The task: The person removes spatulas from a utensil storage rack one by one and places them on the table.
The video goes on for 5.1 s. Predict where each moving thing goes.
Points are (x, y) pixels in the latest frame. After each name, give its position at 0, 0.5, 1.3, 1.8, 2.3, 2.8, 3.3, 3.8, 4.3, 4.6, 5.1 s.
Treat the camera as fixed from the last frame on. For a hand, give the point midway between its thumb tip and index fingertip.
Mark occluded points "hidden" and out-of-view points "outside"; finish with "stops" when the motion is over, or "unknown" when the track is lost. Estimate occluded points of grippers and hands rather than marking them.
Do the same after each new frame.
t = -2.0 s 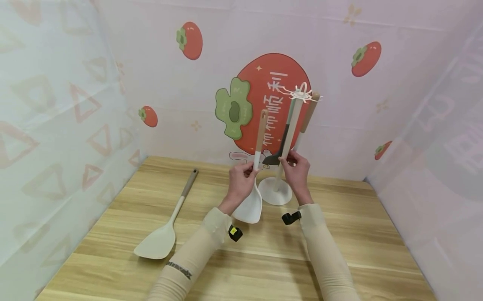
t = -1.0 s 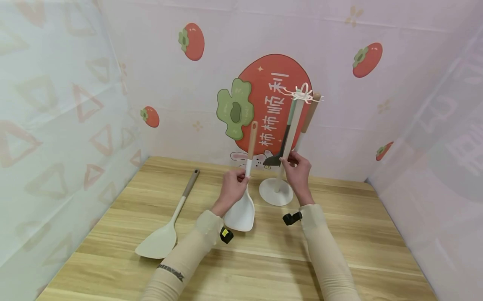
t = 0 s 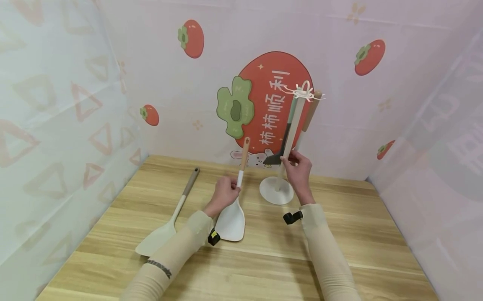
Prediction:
white spatula with wooden handle: (238, 190) (236, 196) (231, 205) (230, 210) (228, 212) (229, 214) (230, 215) stops
left hand: (237, 187) (233, 194) (229, 203) (227, 207) (224, 210) stops

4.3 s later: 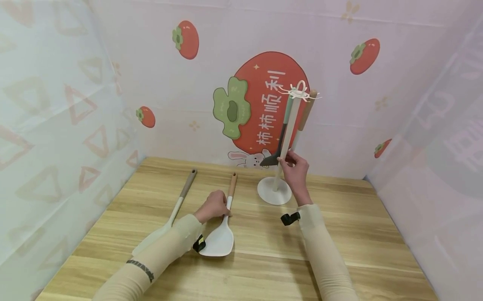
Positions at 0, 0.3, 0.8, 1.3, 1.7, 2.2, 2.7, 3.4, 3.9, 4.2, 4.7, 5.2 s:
white spatula with wooden handle: (226, 216) (227, 217) (227, 217) (228, 227) stops
left hand: (225, 212) (225, 213) (223, 214) (227, 198) (248, 167) (263, 148) (270, 144) (275, 144) (272, 147) (273, 151) (273, 154) (276, 156)

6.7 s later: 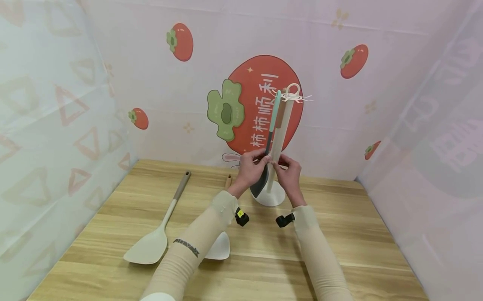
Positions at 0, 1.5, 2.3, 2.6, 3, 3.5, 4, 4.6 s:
dark gray spatula with mint handle: (269, 145) (262, 145) (257, 145) (252, 145) (246, 144) (236, 144) (229, 144) (223, 143)
left hand: (267, 154) (262, 154) (257, 154) (252, 154) (246, 153) (236, 153) (229, 152) (222, 150)

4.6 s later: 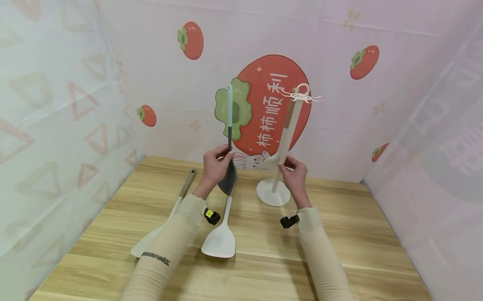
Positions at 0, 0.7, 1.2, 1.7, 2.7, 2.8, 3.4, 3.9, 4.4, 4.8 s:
dark gray spatula with mint handle: (230, 141) (216, 142) (201, 146) (195, 149) (173, 160) (170, 161) (162, 168) (153, 174) (149, 178) (147, 181)
left hand: (230, 149) (216, 150) (200, 152) (194, 156) (172, 166) (169, 167) (160, 173) (151, 175) (146, 179) (143, 183)

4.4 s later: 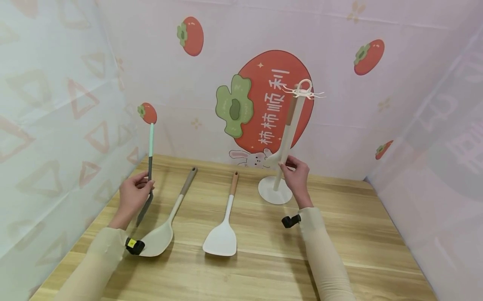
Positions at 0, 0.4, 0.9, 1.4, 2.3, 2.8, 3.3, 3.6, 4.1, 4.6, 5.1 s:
dark gray spatula with mint handle: (149, 176) (147, 180) (141, 185) (136, 196) (136, 206) stops
left hand: (146, 177) (144, 181) (138, 185) (132, 197) (131, 208) (131, 209) (131, 207) (132, 205) (135, 194) (206, 175) (266, 167)

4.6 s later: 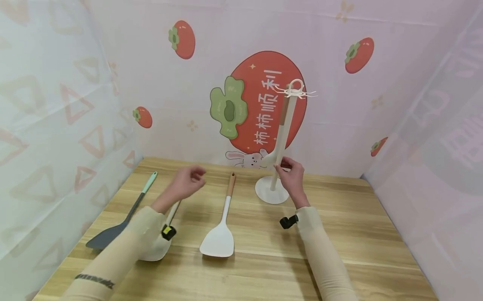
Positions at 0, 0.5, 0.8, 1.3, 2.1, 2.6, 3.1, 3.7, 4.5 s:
cream spatula with brown wooden handle: (279, 136) (279, 136) (279, 136) (279, 136) (279, 136) (280, 137) (289, 139) (293, 141) (295, 142)
left hand: (202, 177) (260, 168) (272, 154) (280, 151) stops
right hand: (274, 162) (273, 162) (274, 162) (276, 162) (288, 137) (281, 129) (282, 131) (288, 134) (290, 138)

